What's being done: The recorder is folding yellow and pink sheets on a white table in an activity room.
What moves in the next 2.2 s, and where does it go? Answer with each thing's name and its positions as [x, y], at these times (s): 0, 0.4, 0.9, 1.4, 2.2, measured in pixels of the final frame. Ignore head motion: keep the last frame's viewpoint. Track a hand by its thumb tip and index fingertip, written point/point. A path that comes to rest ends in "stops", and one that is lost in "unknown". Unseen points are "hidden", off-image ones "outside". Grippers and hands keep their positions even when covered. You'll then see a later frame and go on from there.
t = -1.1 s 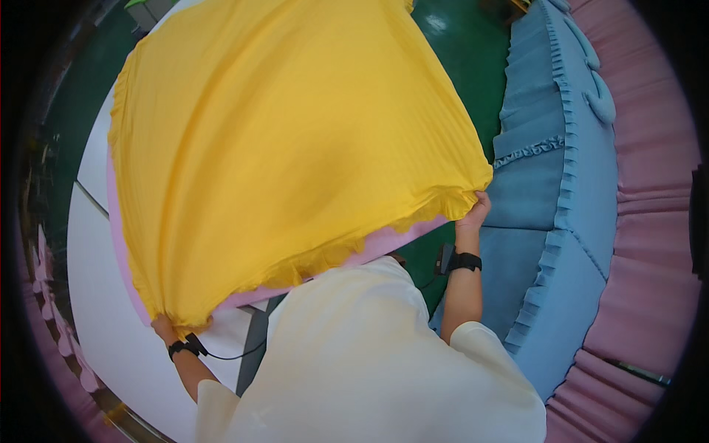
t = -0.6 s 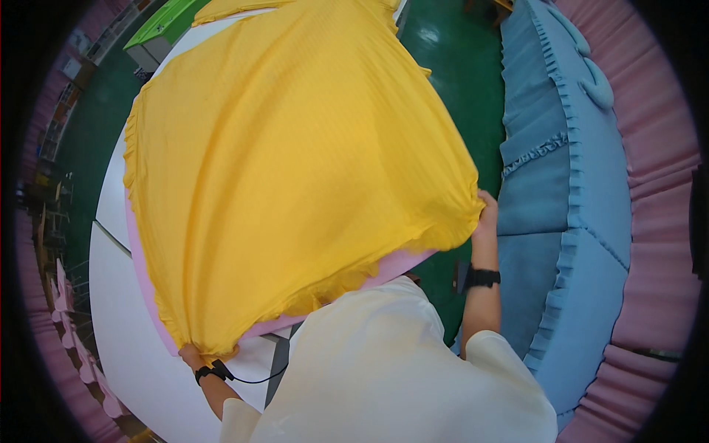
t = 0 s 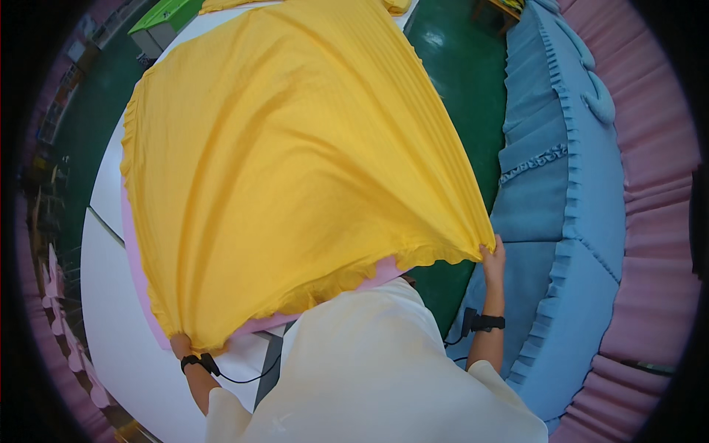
yellow ruffled sheet: [288, 153] [284, 157] [283, 153] [288, 163] [268, 185]
left hand: [180, 331]/[182, 335] [183, 334]/[183, 338] [175, 336]/[177, 343] [158, 339]/[158, 346] [274, 322]/[274, 318]
right hand: [481, 243]/[484, 232] [476, 254]/[478, 242] [490, 227]/[483, 221] [480, 224]/[481, 215] [440, 234]/[436, 225]

